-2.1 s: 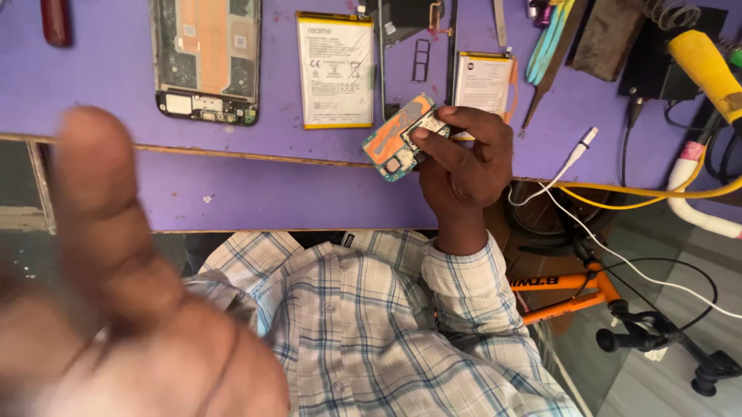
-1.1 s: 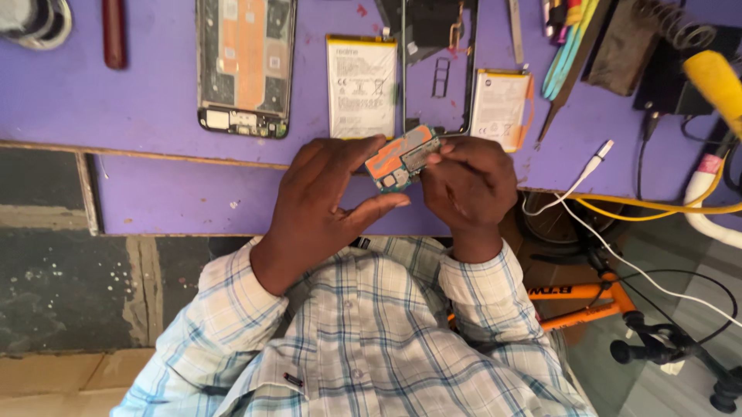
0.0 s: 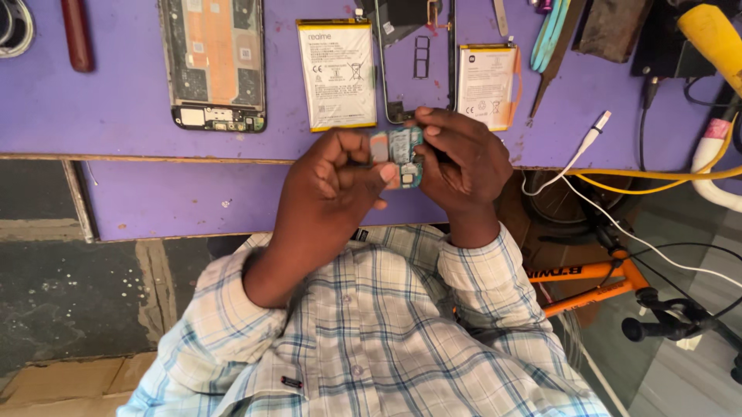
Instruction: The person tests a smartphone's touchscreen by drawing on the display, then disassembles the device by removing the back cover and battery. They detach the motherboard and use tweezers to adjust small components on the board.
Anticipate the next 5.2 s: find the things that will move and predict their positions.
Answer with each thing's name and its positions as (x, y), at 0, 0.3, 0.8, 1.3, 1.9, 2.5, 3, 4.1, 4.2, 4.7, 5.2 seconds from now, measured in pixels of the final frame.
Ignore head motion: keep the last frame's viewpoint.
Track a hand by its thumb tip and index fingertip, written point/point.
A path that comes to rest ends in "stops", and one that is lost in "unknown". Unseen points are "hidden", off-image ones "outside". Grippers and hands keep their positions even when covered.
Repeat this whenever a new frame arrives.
small green motherboard with copper foil: (397, 158) (384, 160) (375, 165) (373, 182) (377, 155) (374, 156) (372, 155) (361, 154) (362, 154) (365, 156) (366, 158)
left hand: (387, 173)/(381, 153) (376, 174)/(369, 159) (370, 177)/(362, 166) (367, 169)/(348, 178) (374, 148)/(360, 148) (383, 154)/(361, 148) (375, 158)/(361, 124) (371, 157)/(366, 130) (371, 158)/(369, 133) (372, 159)/(374, 142) (368, 156)/(374, 140)
right hand: (413, 130)/(431, 133) (399, 131)/(422, 135) (395, 126)/(413, 138) (402, 122)/(414, 132) (475, 126)/(488, 124) (441, 137)/(455, 125) (403, 141)/(413, 137) (380, 158)/(391, 143) (380, 158)/(393, 143) (386, 154)/(396, 148) (404, 142)/(411, 141)

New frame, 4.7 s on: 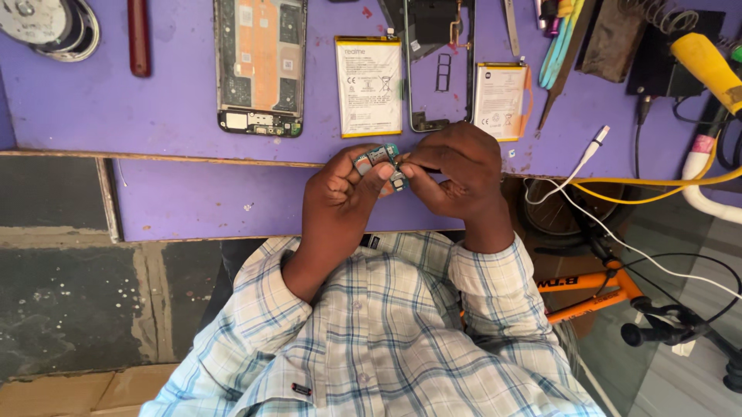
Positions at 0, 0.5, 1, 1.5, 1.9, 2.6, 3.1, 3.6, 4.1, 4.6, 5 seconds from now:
small green motherboard with copper foil: (380, 167) (382, 169) (381, 167) (383, 170) (384, 157) (385, 155) (384, 156) (386, 155) (401, 168) (402, 159) (407, 155)
left hand: (387, 170)/(388, 154) (384, 167)/(389, 152) (381, 165)/(387, 151) (353, 154)/(379, 167) (343, 158)/(372, 133) (344, 162)/(371, 135) (344, 159)/(371, 131) (345, 162)/(369, 136) (366, 167)/(383, 147) (370, 164)/(400, 160) (364, 156)/(387, 155)
right hand: (400, 165)/(410, 160) (419, 155)/(425, 153) (429, 155)/(431, 151) (434, 163)/(433, 152) (377, 214)/(419, 141) (384, 184)/(418, 130) (383, 190)/(414, 133) (385, 187)/(417, 136) (400, 204)/(427, 138) (384, 188)/(405, 130) (374, 192)/(427, 112)

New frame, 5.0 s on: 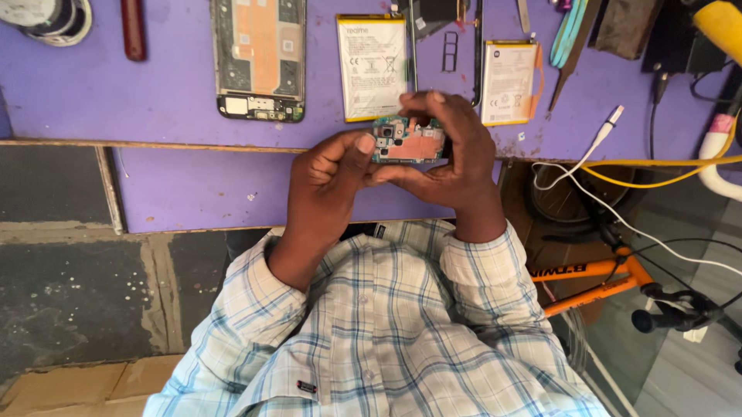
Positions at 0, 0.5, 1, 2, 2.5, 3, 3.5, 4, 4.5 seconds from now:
small green motherboard with copper foil: (408, 139) (399, 137) (397, 138) stops
left hand: (364, 140)/(388, 139) (353, 137)/(375, 132) (352, 137)/(371, 127) (350, 140)/(371, 133) stops
right hand: (374, 178)/(429, 93) (382, 177)/(431, 106) (381, 177)/(433, 111) (389, 174)/(439, 110) (388, 173)/(440, 113) (387, 176)/(438, 113) (386, 174)/(438, 113) (385, 172)/(432, 114) (382, 170)/(431, 114)

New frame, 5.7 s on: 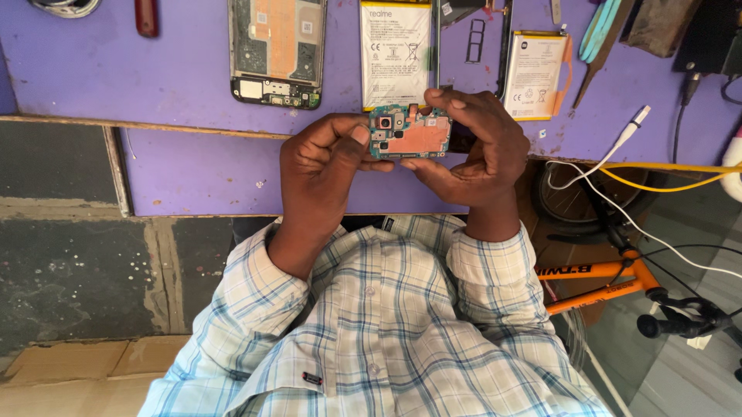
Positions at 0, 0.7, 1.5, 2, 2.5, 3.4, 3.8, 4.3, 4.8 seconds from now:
small green motherboard with copper foil: (409, 131) (410, 132) (439, 121) (498, 82) (519, 64) (519, 85) (522, 81) (481, 109) (469, 124)
phone chassis with copper strip: (278, 21) (278, 21) (278, 21) (278, 21) outside outside (287, 23) (407, 181) (397, 190)
left hand: (358, 131)/(376, 123) (361, 131)/(379, 123) (367, 138)/(374, 128) (343, 64)/outside (322, 49)/outside (314, 44)/outside (311, 78)/(296, 30) (397, 187)/(400, 150) (390, 197)/(396, 165)
right hand: (401, 158)/(452, 100) (400, 159)/(451, 101) (425, 148)/(476, 112) (475, 118)/(511, 102) (520, 86)/(560, 57) (520, 99)/(541, 85) (523, 103)/(556, 74) (503, 122)/(514, 101) (488, 132)/(510, 117)

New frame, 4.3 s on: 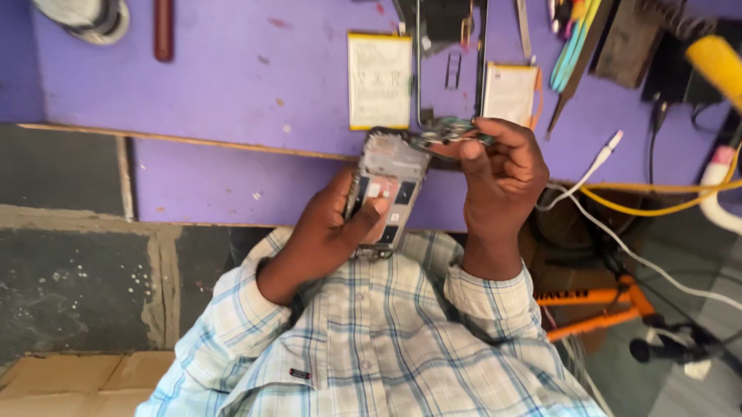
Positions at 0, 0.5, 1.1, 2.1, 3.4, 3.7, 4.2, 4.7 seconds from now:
small green motherboard with copper foil: (452, 134) (444, 148) (495, 165) (516, 189) (450, 208) (404, 212) (376, 215) (377, 218)
phone chassis with copper strip: (386, 193) (380, 203) (385, 206) (389, 206) (274, 70) (270, 109) stops
left hand: (382, 202)/(385, 172) (376, 212)/(382, 185) (378, 216)/(386, 186) (381, 217)/(388, 195) (288, 115)/(251, 62) (371, 202)/(353, 147) (373, 213)/(375, 185) (380, 215)/(383, 185)
right hand: (471, 145)/(480, 128) (459, 154)/(479, 142) (514, 163)/(514, 132) (521, 190)/(488, 157) (445, 203)/(417, 192) (416, 207)/(387, 198) (494, 151)/(489, 148) (556, 9)/(564, 15)

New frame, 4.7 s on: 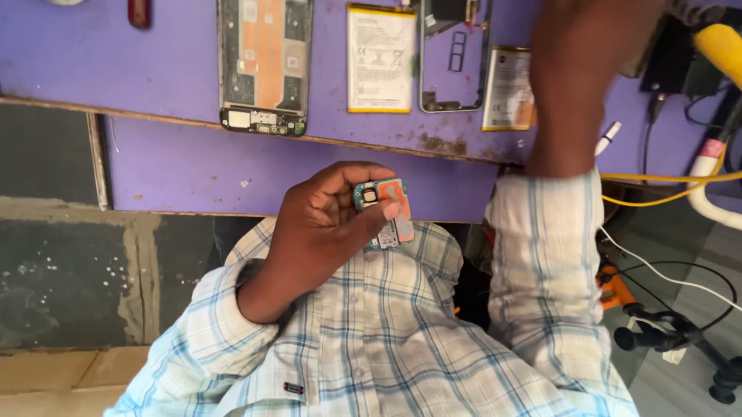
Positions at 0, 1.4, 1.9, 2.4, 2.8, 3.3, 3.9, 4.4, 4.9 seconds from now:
small green motherboard with copper foil: (384, 213) (384, 180) stops
left hand: (387, 210)/(391, 177) (391, 176)/(383, 147) stops
right hand: outside (418, 205)/(439, 189) (416, 203)/(432, 189) (413, 203)/(426, 187) stops

